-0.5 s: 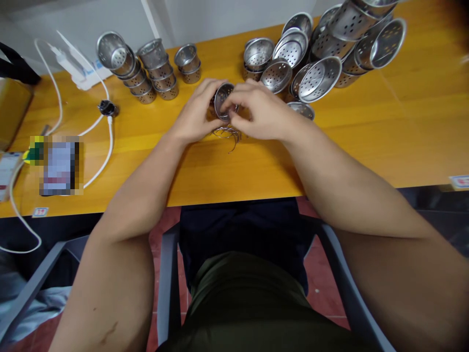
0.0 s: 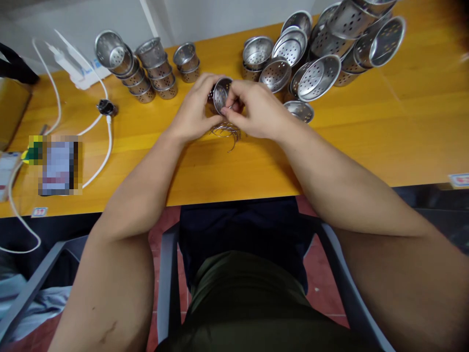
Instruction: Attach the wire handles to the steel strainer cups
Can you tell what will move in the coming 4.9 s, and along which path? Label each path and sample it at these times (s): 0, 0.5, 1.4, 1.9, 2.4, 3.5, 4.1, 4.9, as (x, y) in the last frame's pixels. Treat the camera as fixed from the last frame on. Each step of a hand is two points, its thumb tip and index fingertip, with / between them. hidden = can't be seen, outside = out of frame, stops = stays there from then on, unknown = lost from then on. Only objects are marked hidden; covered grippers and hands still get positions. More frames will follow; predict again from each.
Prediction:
perforated steel strainer cup: (221, 96) (222, 94) (207, 89) (139, 8) (149, 29) (144, 36) stops
perforated steel strainer cup: (276, 75) (276, 75) (276, 75) (276, 75) (276, 75) (276, 75) (275, 73) (267, 81)
left hand: (221, 116)/(231, 85) (221, 114)/(231, 83) (236, 115)/(236, 72) (222, 32)/outside (213, 49)/(200, 14) (201, 84)/(195, 51) (223, 111)/(227, 105) (223, 113)/(229, 103)
right hand: (212, 115)/(220, 111) (210, 116)/(222, 110) (212, 123)/(226, 116) (221, 132)/(226, 129) (222, 136)/(228, 131) (224, 118)/(222, 117) (242, 105)/(244, 93) (234, 114)/(242, 108)

